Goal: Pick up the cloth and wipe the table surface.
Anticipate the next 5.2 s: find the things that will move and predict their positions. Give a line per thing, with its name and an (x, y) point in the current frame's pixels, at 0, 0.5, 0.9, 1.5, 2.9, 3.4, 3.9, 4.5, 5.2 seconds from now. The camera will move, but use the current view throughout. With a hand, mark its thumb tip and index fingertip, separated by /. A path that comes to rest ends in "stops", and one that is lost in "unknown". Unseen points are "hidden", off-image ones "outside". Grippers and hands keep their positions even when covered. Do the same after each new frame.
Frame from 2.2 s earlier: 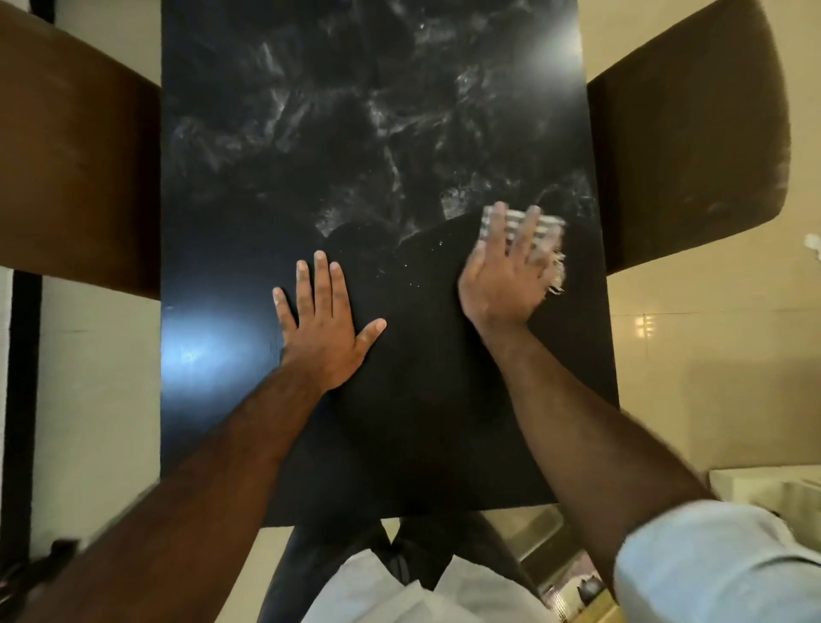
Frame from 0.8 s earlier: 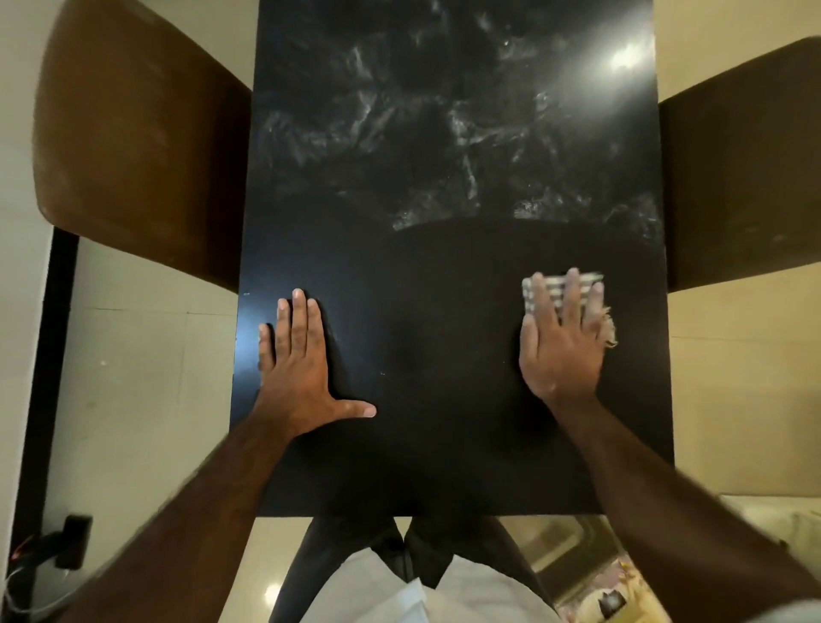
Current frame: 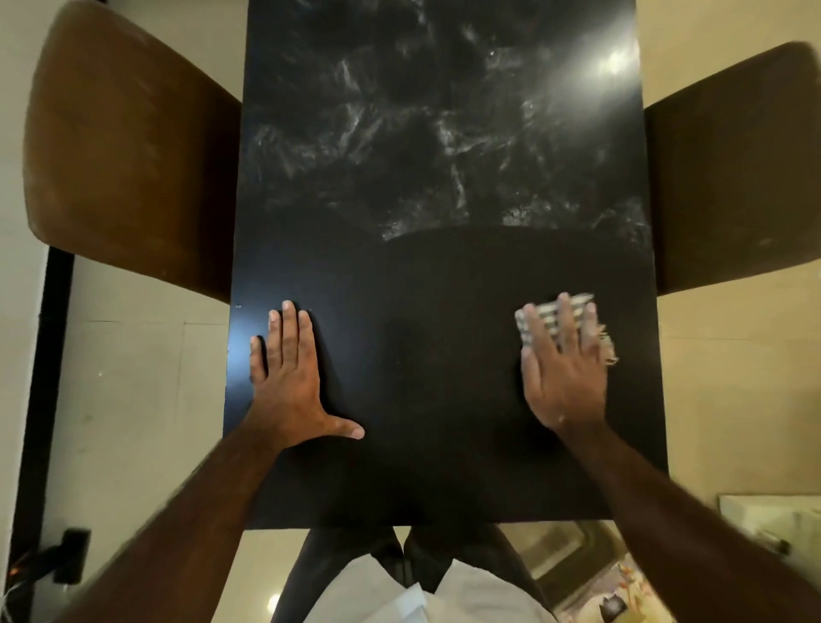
striped fringed cloth: (562, 331) (427, 287) (416, 225) (352, 186) (309, 202) (446, 189) (631, 237) (596, 245) (310, 208)
left hand: (370, 437)/(300, 316) (450, 393)/(367, 294) (428, 392)/(340, 299) (360, 347)/(262, 267) (348, 349)/(248, 270) (397, 328)/(287, 256) (479, 314)/(375, 235) (495, 306)/(388, 229) (365, 352)/(253, 303)
right hand: (526, 352)/(532, 307) (402, 320)/(388, 278) (385, 248)/(382, 208) (322, 206)/(323, 165) (288, 231)/(274, 191) (417, 209)/(416, 171) (597, 241)/(616, 206) (558, 257)/(577, 214) (280, 235)/(279, 195)

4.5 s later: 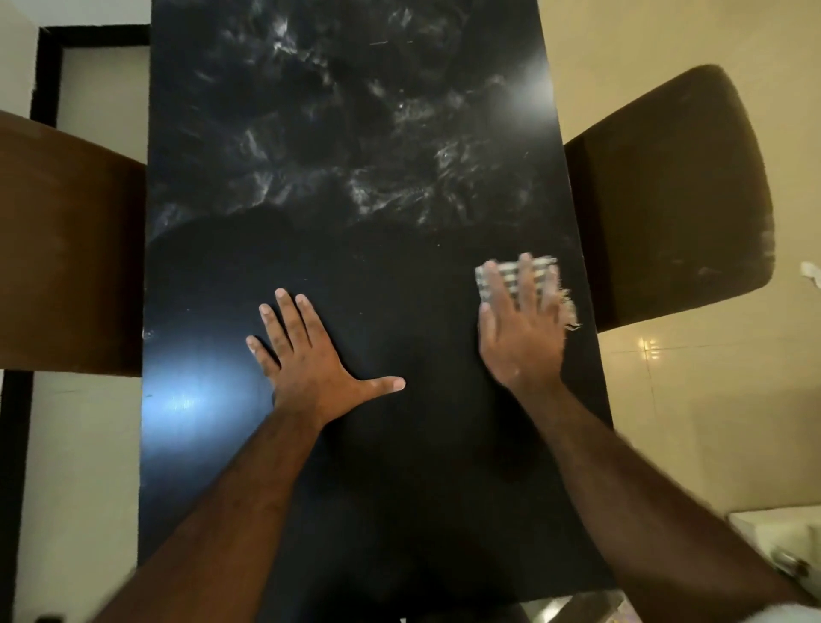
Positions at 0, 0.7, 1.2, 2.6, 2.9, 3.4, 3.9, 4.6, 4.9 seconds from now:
striped fringed cloth: (522, 294) (218, 286) (202, 393) (235, 387) (166, 445) outside outside outside outside
left hand: (411, 377)/(300, 300) (275, 441)/(161, 394) (232, 479)/(105, 423) outside/(152, 548) outside/(120, 547) outside outside outside outside
right hand: (485, 309)/(499, 262) (186, 318)/(184, 275) (182, 444)/(157, 399) (183, 415)/(211, 360) (132, 490)/(132, 430) outside outside outside outside

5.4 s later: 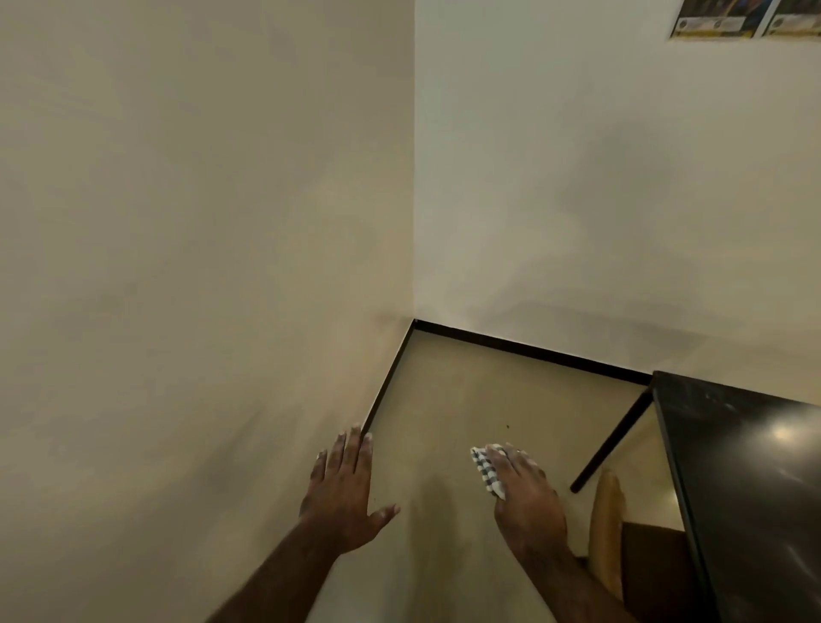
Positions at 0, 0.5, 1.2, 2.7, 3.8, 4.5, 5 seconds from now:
striped fringed cloth: (499, 470) (540, 371) (654, 369) (767, 571) (759, 550) (766, 552) (722, 482)
left hand: (399, 504)/(362, 439) (472, 366)/(458, 325) (601, 352)/(619, 322) (707, 431)/(771, 449) (711, 441)/(769, 458) (714, 440)/(766, 457) (696, 438)/(767, 456)
right hand: (506, 525)/(490, 468) (538, 390)/(536, 357) (645, 375)/(664, 360) (774, 540)/(812, 596) (755, 516)/(788, 569) (754, 519)/(794, 566) (698, 449)/(740, 477)

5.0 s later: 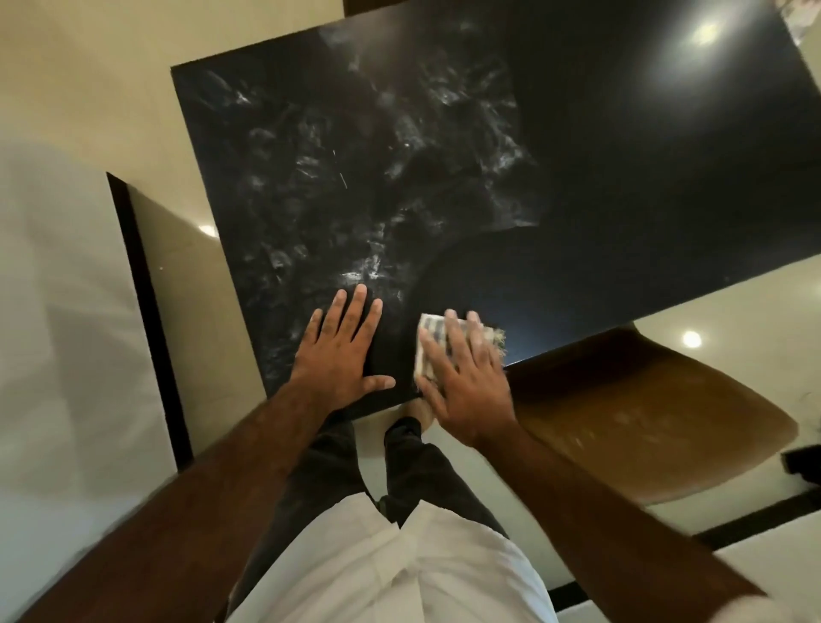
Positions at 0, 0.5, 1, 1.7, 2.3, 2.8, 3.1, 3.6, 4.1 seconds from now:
striped fringed cloth: (457, 349) (418, 294) (444, 289) (376, 361) (293, 344) (302, 386) (300, 304) (277, 366) (370, 284)
left hand: (395, 378)/(373, 298) (395, 381)/(356, 296) (370, 404)/(319, 331) (420, 371)/(377, 322) (319, 335)/(283, 299) (327, 382)/(294, 343) (324, 293)/(285, 260) (304, 357)/(268, 322) (393, 287)/(372, 241)
right hand: (420, 379)/(430, 328) (382, 321)/(393, 273) (411, 311)/(425, 267) (445, 331)/(453, 290) (418, 342)/(437, 300) (426, 338)/(442, 299) stops

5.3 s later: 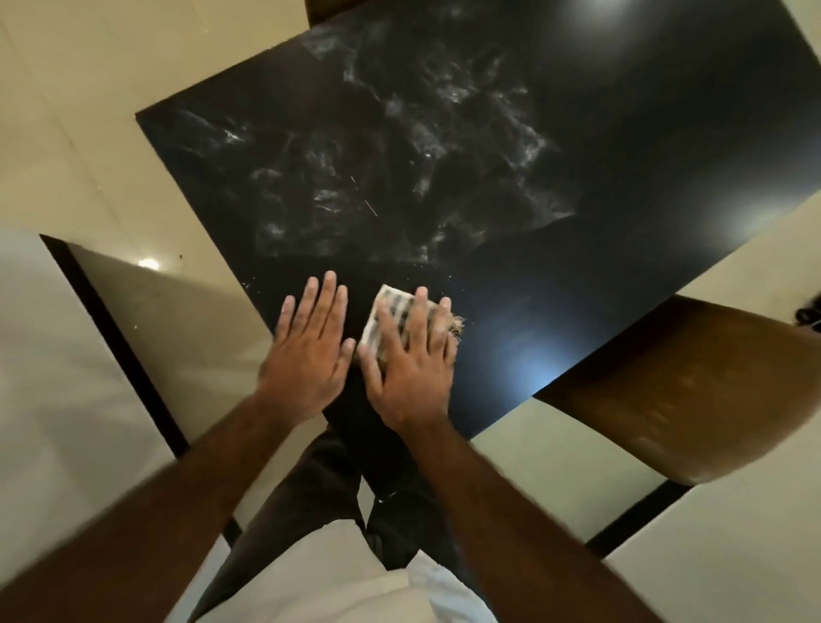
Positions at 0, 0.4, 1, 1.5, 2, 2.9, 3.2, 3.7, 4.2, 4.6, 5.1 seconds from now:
striped fringed cloth: (407, 329) (497, 336) (464, 359) (432, 278) (525, 210) (510, 199) (591, 197) (488, 195) (494, 129) (497, 214) (395, 249)
left hand: (346, 338)/(335, 287) (363, 347)/(333, 293) (378, 420)/(334, 295) (435, 403)/(368, 288) (499, 356)/(420, 244) (502, 340)/(431, 225) (499, 340)/(432, 224) (500, 338)/(430, 226) (497, 338)/(430, 224) (453, 357)/(371, 260) (385, 389)/(302, 283)
right hand: (365, 349)/(392, 300) (458, 348)/(488, 310) (428, 385)/(443, 333) (398, 305)/(407, 254) (490, 222)/(512, 187) (478, 222)/(485, 176) (554, 213)/(574, 178) (456, 221)/(459, 173) (464, 144)/(484, 107) (468, 241)/(479, 192) (364, 278)/(371, 226)

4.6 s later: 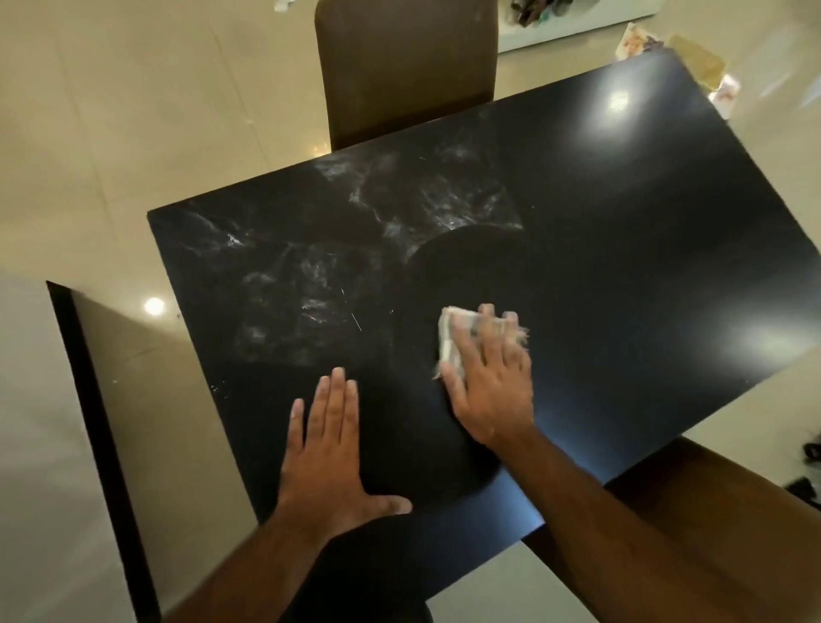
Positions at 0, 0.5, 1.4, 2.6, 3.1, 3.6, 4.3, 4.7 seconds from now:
striped fringed cloth: (480, 343) (371, 370) (319, 541) (261, 356) (209, 306) (282, 358) (320, 361) (218, 233)
left hand: (416, 501)/(344, 380) (333, 534)/(268, 396) (263, 602)/(225, 438) (284, 378)/(276, 320) (222, 338)/(232, 282) (283, 396)/(313, 341) (319, 402)/(351, 350) (234, 262)/(241, 213)
right hand: (449, 366)/(464, 319) (335, 396)/(350, 343) (273, 575)/(292, 506) (348, 508)/(391, 462) (304, 387)/(352, 354) (351, 385)/(405, 364) (364, 379)/(418, 366) (352, 362)/(414, 359)

